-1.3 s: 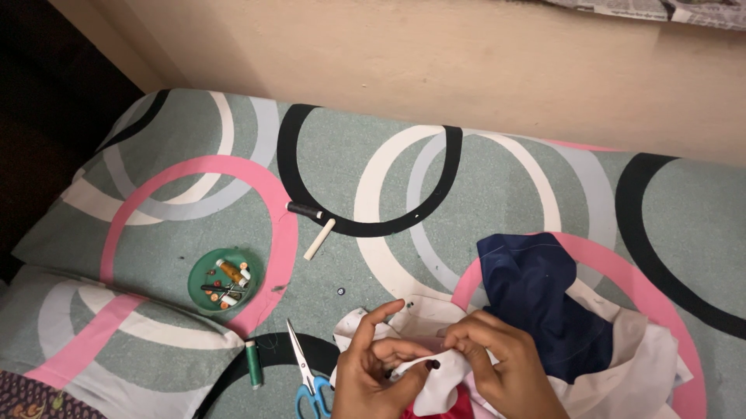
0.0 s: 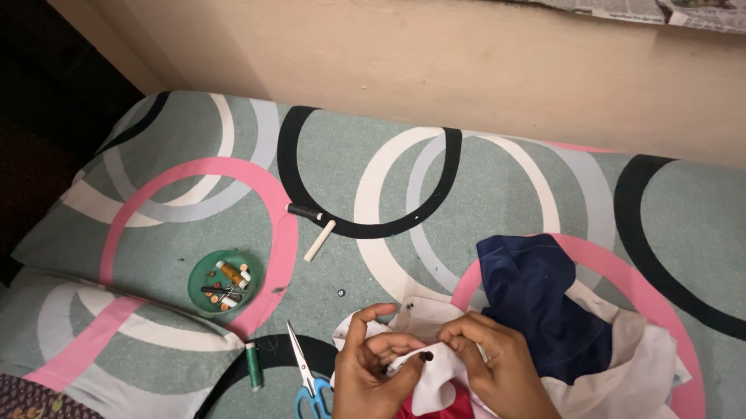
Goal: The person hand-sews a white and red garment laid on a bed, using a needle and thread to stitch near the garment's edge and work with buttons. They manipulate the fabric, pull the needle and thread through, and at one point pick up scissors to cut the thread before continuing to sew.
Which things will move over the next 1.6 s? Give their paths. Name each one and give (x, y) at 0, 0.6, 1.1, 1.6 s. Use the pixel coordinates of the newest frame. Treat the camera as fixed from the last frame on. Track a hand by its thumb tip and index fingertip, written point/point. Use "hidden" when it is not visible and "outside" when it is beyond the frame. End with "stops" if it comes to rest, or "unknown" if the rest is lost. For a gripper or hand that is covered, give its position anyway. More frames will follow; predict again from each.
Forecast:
white and red garment: (435, 382) (432, 385) (427, 382) (418, 380)
left hand: (418, 360)/(392, 309) (412, 364)/(386, 323) (411, 357)/(383, 321) (407, 344)/(381, 313)
right hand: (455, 338)/(448, 337) (447, 345)/(444, 345) (444, 347)/(433, 325) (429, 350)/(427, 353)

